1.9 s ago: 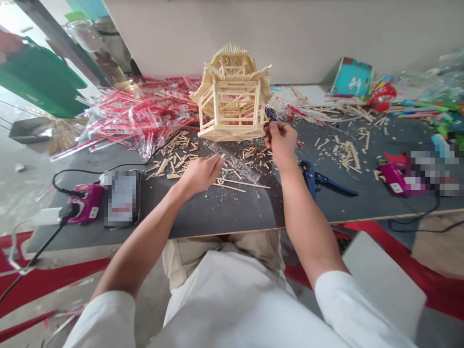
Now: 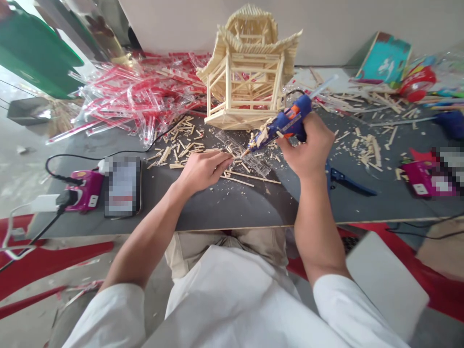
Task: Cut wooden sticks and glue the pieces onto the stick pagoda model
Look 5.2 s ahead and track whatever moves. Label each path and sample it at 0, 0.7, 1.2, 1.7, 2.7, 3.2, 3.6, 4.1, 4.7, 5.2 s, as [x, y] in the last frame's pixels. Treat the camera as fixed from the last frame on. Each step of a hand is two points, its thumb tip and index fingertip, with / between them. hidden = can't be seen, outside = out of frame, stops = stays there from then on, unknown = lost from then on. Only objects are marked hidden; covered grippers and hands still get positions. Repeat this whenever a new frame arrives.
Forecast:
blue hot glue gun: [288, 121] [280, 123] [281, 123] [284, 122] [297, 143] stops
thin wooden stick: [232, 158] [232, 157] [233, 157] [235, 157] [213, 145] [213, 149] [215, 139] [227, 148] [231, 154] [229, 150]
left hand: [229, 162]/[232, 162] [228, 162]/[229, 164] [229, 162]/[230, 163] [230, 163]/[232, 163] [215, 139]/[221, 152] [216, 143]/[217, 154] [218, 139]/[222, 150] [224, 152]/[230, 152] [230, 151]/[236, 156] [231, 150]/[234, 158]
right hand: [275, 136]/[283, 122] [274, 135]/[278, 124] [274, 136]/[278, 123] [277, 134]/[282, 124] [233, 167]/[234, 164] [217, 169]/[215, 170] [227, 167]/[227, 169] [245, 142]/[245, 141] [244, 146]/[241, 146] [243, 142]/[243, 142]

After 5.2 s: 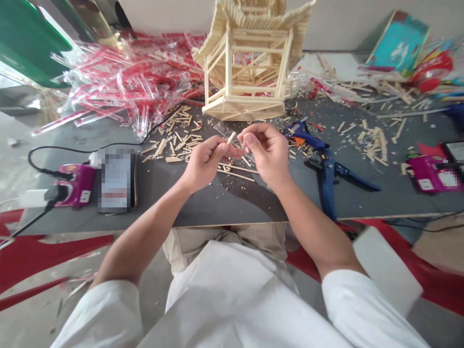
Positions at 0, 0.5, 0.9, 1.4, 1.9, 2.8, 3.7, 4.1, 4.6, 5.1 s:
thin wooden stick: [228, 142] [228, 149] [229, 151] [230, 151] [230, 153] [219, 144] [213, 140] [216, 143] [224, 150] [227, 146]
short wooden stick piece: [239, 137] [236, 143] [236, 141] [236, 139] [235, 137] [218, 125] [210, 121] [218, 127] [229, 133] [231, 135]
left hand: [231, 142]/[234, 151] [235, 147]/[233, 153] [236, 149]/[236, 156] [235, 149]/[236, 159] [235, 149]/[235, 159] [222, 132]/[225, 146] [216, 128]/[219, 142] [220, 134]/[225, 147] [231, 141]/[232, 151] [231, 144]/[233, 147]
right hand: [245, 133]/[245, 134] [240, 137]/[247, 133] [241, 139]/[246, 132] [239, 140]/[247, 134] [240, 139]/[243, 132] [235, 151]/[231, 153] [245, 143]/[243, 144] [284, 133]/[273, 136] [238, 146]/[233, 144] [234, 151]/[240, 137]

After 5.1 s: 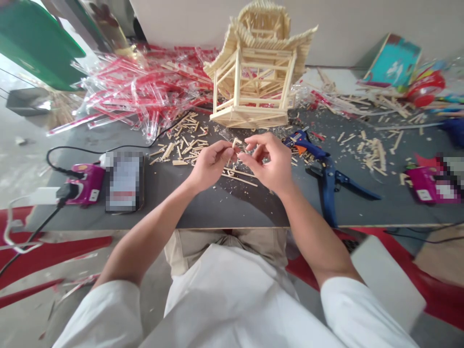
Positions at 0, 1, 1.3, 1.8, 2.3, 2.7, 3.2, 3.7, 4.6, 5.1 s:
blue hot glue gun: [305, 143] [305, 143] [301, 140] [302, 136] [275, 144] [268, 146] [268, 145] [271, 145] [291, 145] [291, 145]
thin wooden stick: [233, 152] [231, 155] [226, 151] [222, 146] [224, 146] [224, 147] [224, 148] [224, 147] [220, 143] [220, 144]
short wooden stick piece: [238, 141] [231, 141] [225, 135] [219, 130] [218, 132] [217, 131] [217, 133] [218, 133] [214, 128] [213, 129]
left hand: [237, 149]/[238, 153] [237, 150]/[235, 152] [231, 144]/[230, 146] [226, 139]/[225, 143] [226, 138]/[224, 144] [227, 139]/[224, 144] [227, 139]/[223, 144] [226, 140]/[223, 145] [221, 135]/[220, 141] [218, 133]/[220, 138]
right hand: [240, 157]/[246, 144] [265, 136]/[267, 133] [292, 146]/[305, 143] [294, 150]/[307, 143] [267, 158]/[278, 158] [263, 159]/[273, 161] [264, 158]/[272, 159] [266, 159]/[274, 156] [233, 180]/[227, 176] [224, 171]/[219, 172]

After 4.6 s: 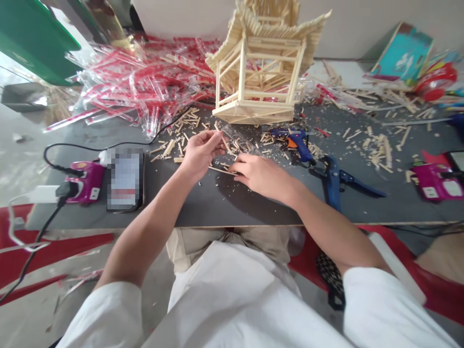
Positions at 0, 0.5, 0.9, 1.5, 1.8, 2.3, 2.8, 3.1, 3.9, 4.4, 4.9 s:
short wooden stick piece: hidden [226, 165] [239, 156] [237, 155] stops
left hand: [224, 131]/[223, 137] [221, 129]/[223, 135] [224, 130]/[223, 136] [229, 133]/[225, 141] [229, 134]/[226, 141] [230, 135]/[226, 142] stops
right hand: [236, 177]/[230, 174] [227, 168]/[222, 169] [239, 155]/[242, 155] [237, 156]/[238, 146] [236, 157]/[237, 147] [235, 159]/[236, 148] [235, 160]/[236, 148] [235, 161]/[235, 148] [236, 163]/[236, 156] [235, 159]/[237, 160] [235, 160]/[236, 160]

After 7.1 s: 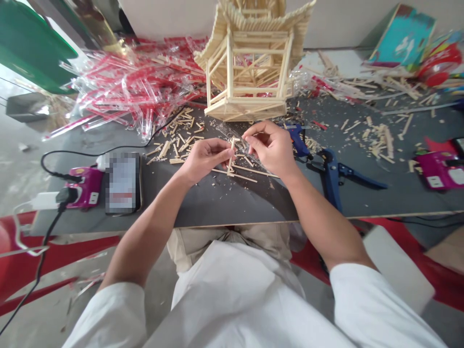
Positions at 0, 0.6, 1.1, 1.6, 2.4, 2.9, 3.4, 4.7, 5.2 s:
thin wooden stick: [231, 156] [229, 158] [229, 160] [227, 152] [224, 147] [225, 147] [225, 148] [225, 150] [221, 147]
short wooden stick piece: [236, 139] [238, 145] [239, 149] [229, 135] [223, 130] [223, 130] [225, 130] [223, 132] [219, 129]
short wooden stick piece: [231, 174] [222, 173] [222, 175] [227, 169] [226, 166] [227, 166] [227, 166] [230, 168] [226, 165]
left hand: [236, 151]/[234, 154] [238, 155]/[236, 156] [239, 157]/[236, 159] [232, 144]/[231, 150] [228, 138]/[227, 144] [227, 139]/[228, 145] [228, 141]/[228, 146] [229, 139]/[228, 145] [224, 136]/[224, 143]
right hand: [245, 136]/[248, 137] [236, 145]/[237, 143] [242, 137]/[244, 144] [235, 146]/[245, 147] [222, 171]/[230, 161] [223, 171]/[233, 161] [223, 170]/[233, 161] [231, 157]/[238, 152] [235, 149]/[231, 155]

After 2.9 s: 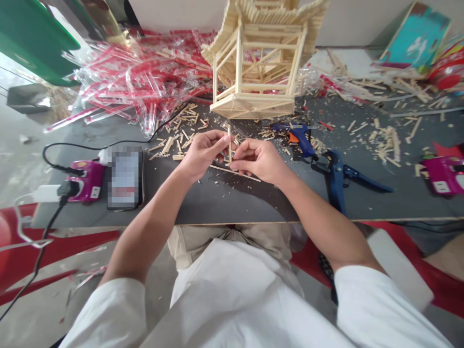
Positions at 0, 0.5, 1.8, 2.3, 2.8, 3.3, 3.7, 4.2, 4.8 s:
thin wooden stick: [230, 145] [230, 145] [230, 148] [226, 144] [234, 152] [236, 69] outside outside outside
short wooden stick piece: [229, 127] [230, 127] [229, 129] [225, 126] [237, 134] [235, 55] outside outside outside
left hand: [233, 137]/[233, 143] [234, 138]/[233, 144] [235, 137]/[233, 143] [230, 133]/[229, 141] [240, 145]/[236, 149] [235, 81]/[230, 82] outside outside [183, 6]/[182, 0]
right hand: [228, 169]/[238, 159] [228, 168]/[237, 159] [236, 155]/[242, 150] [240, 147]/[236, 153] [239, 149]/[236, 155] [243, 147]/[241, 155] [258, 135]/[258, 139] [242, 70]/[236, 78] [235, 67]/[241, 87]

